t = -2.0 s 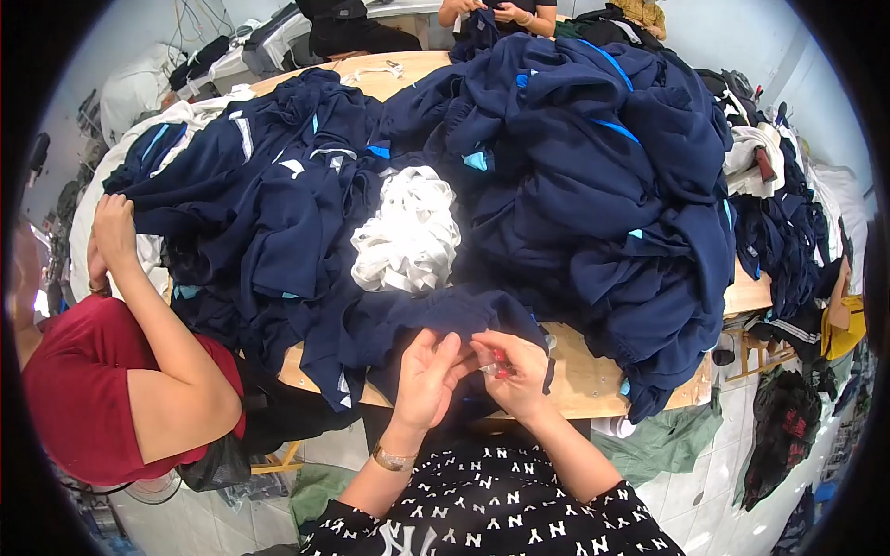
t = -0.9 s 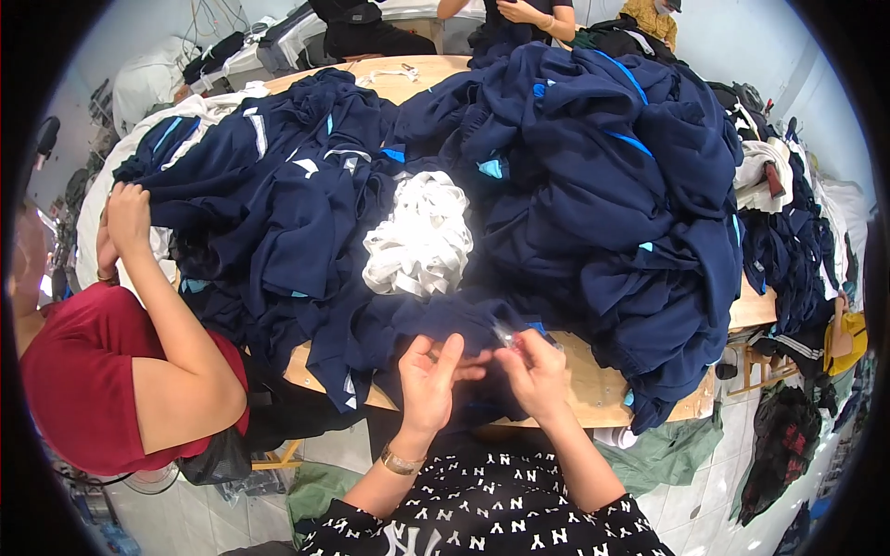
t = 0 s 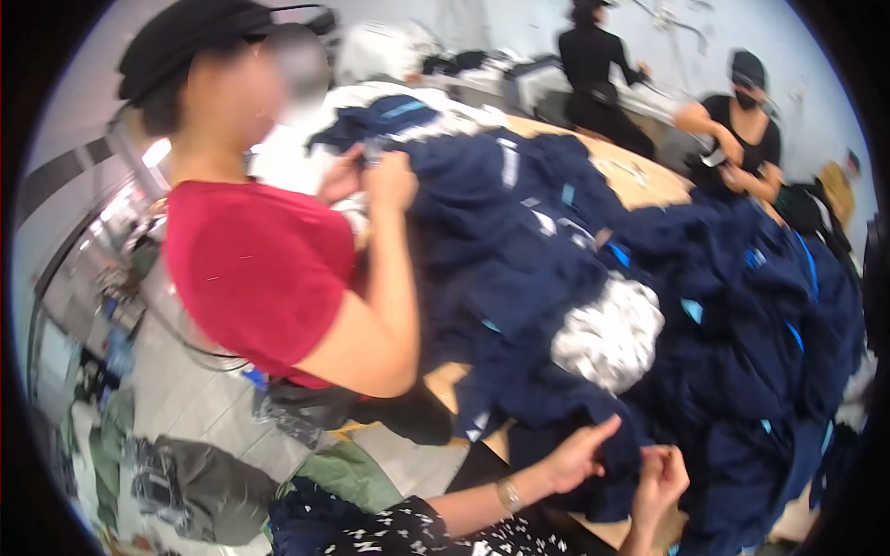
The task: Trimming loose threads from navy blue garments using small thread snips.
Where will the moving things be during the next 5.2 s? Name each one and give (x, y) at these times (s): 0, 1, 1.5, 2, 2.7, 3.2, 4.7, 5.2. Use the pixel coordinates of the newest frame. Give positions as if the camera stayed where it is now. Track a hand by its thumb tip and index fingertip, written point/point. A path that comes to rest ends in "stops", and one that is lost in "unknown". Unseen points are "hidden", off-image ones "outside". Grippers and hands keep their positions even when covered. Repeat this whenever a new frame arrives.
red-handled thread snips: (662, 457) (653, 446) (683, 448) (695, 443) (723, 460) (710, 473) (683, 454) (670, 443)
left hand: (613, 420)/(621, 440) (581, 396)/(619, 409) (598, 377)/(615, 385) (617, 394)/(635, 400) (606, 422)/(604, 420) (584, 402)/(600, 402) (585, 410)/(600, 412) unknown
right hand: (653, 449)/(646, 453) (632, 449)/(632, 454) (664, 446)/(655, 451) (675, 442)/(663, 449) (698, 458)/(691, 468) (681, 469)/(677, 481) (659, 456)/(663, 465) (643, 446)/(647, 453)

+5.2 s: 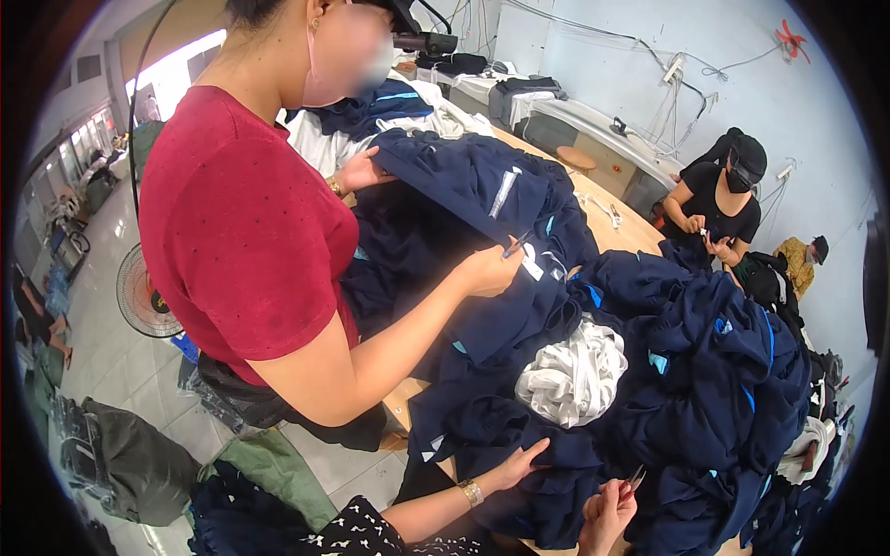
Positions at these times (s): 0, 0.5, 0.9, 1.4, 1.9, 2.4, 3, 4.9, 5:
red-handled thread snips: (633, 482) (632, 482) (636, 487) (633, 480) (633, 482) (644, 489) (655, 492) (599, 497) (601, 497)
right hand: (608, 483)/(611, 489) (610, 483)/(610, 490) (612, 487)/(615, 493) (611, 482)/(613, 490) (609, 482)/(611, 490) (622, 488)/(624, 496) (630, 493)/(635, 498) (588, 500)/(599, 506) (589, 499)/(599, 506)

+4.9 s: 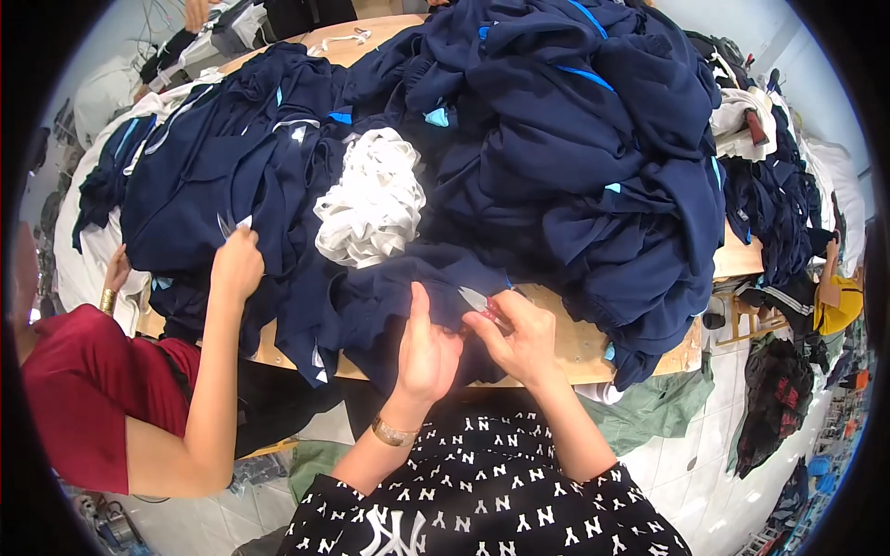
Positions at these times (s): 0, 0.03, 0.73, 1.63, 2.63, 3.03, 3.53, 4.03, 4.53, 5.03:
red-handled thread snips: (483, 304) (482, 303) (525, 282) (602, 291) (540, 286) (543, 289) (546, 285) (505, 292) (494, 270) (459, 292)
navy blue garment: (424, 306) (424, 306) (424, 306) (424, 306) (424, 306) (424, 306) (453, 315) (426, 326) (411, 323) (411, 319)
left hand: (408, 287)/(459, 274) (408, 287)/(459, 274) (396, 282)/(458, 265) (396, 278)/(439, 266) (441, 295)/(452, 293) (427, 290)/(446, 290) (452, 324)/(437, 279) (391, 286)/(413, 301) (389, 297)/(393, 282) (458, 310)/(436, 301)
right hand: (468, 317)/(493, 313) (467, 316)/(493, 313) (507, 297)/(514, 304) (542, 309)/(576, 319) (483, 307)/(510, 309) (478, 312)/(509, 307) (498, 301)/(524, 297) (466, 325)/(494, 302) (477, 290)/(500, 280) (462, 304)/(471, 292)

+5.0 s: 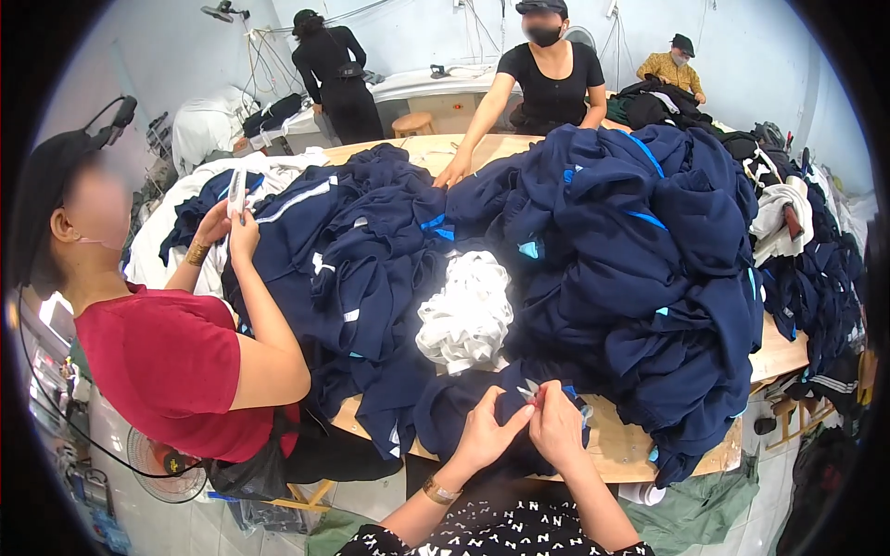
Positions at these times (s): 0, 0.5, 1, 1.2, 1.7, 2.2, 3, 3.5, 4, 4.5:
red-handled thread snips: (531, 395) (568, 392) (574, 387) (579, 375) (564, 418) (552, 412) (549, 407) (538, 412) (539, 410) (539, 392)
left hand: (529, 409)/(511, 401) (521, 405)/(512, 394) (520, 406)/(505, 382) (524, 415)/(515, 397) (517, 402)/(523, 385) (503, 393)/(513, 374) (510, 399)/(519, 379) (508, 400)/(520, 381) (499, 398)/(511, 380) (515, 408)/(515, 384)
right hand: (532, 405)/(541, 395) (543, 390)/(559, 392) (543, 396)/(558, 395) (542, 388)/(557, 389) (537, 414)/(563, 420) (542, 420)/(563, 421) (536, 417)/(558, 416) (531, 422)/(554, 417) (526, 403)/(539, 385) (529, 392)/(543, 397)

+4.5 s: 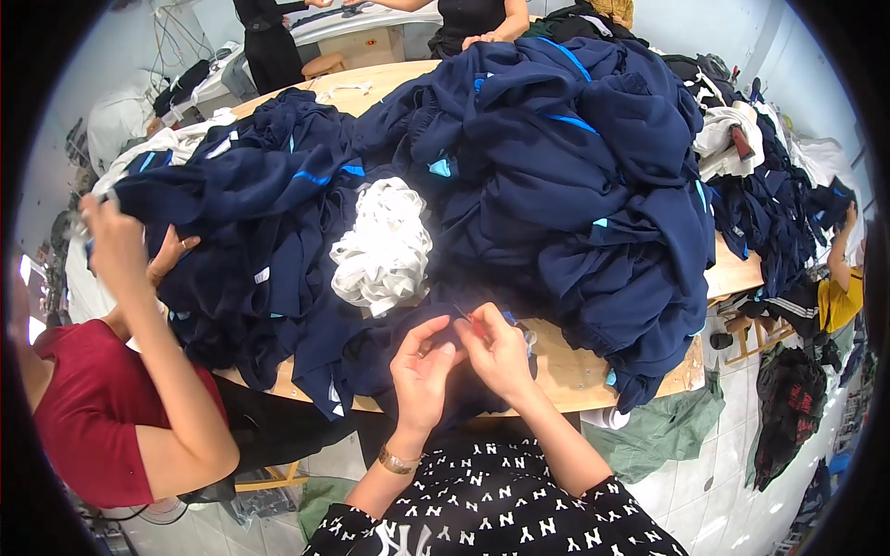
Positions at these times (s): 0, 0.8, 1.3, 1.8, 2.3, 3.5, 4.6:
red-handled thread snips: (471, 324) (478, 356) (461, 353) (474, 350) (460, 356) (490, 370) (485, 339)
left hand: (447, 346)/(443, 319) (408, 350)/(410, 345) (425, 363)/(426, 359) (413, 357)/(422, 355) (418, 357)/(421, 355) (428, 342)/(421, 311) (438, 344)/(436, 322)
right hand: (460, 326)/(477, 329) (462, 371)/(489, 357) (451, 369)/(481, 360) (461, 364)/(490, 358) (453, 370)/(483, 363) (461, 370)/(475, 356) (473, 351)/(499, 343)

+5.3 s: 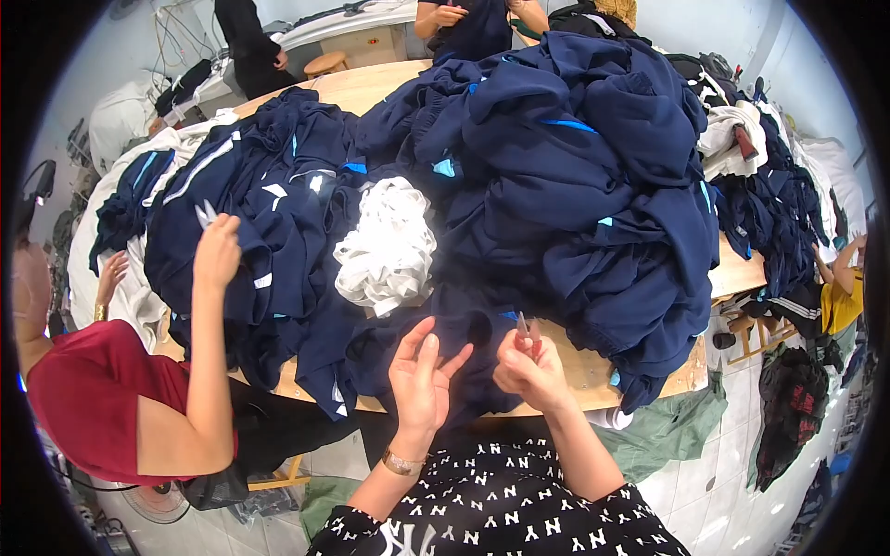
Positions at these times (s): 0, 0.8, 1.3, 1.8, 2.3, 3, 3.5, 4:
red-handled thread snips: (526, 335) (471, 348) (477, 345) (501, 328) (508, 319) (510, 317) (509, 323) (481, 343)
left hand: (434, 339)/(436, 320) (432, 337)/(436, 324) (439, 342)/(444, 325) (435, 333)/(426, 325) (434, 332)/(432, 327) (446, 331)/(432, 329) (436, 325)/(433, 329) (438, 327)/(419, 329)
right hand: (503, 349)/(506, 362) (464, 360)/(490, 354) (467, 344)/(471, 323) (476, 336)/(477, 342) (481, 335)/(475, 337) (478, 332)/(480, 338) (483, 344)/(489, 343) (471, 355)/(496, 347)

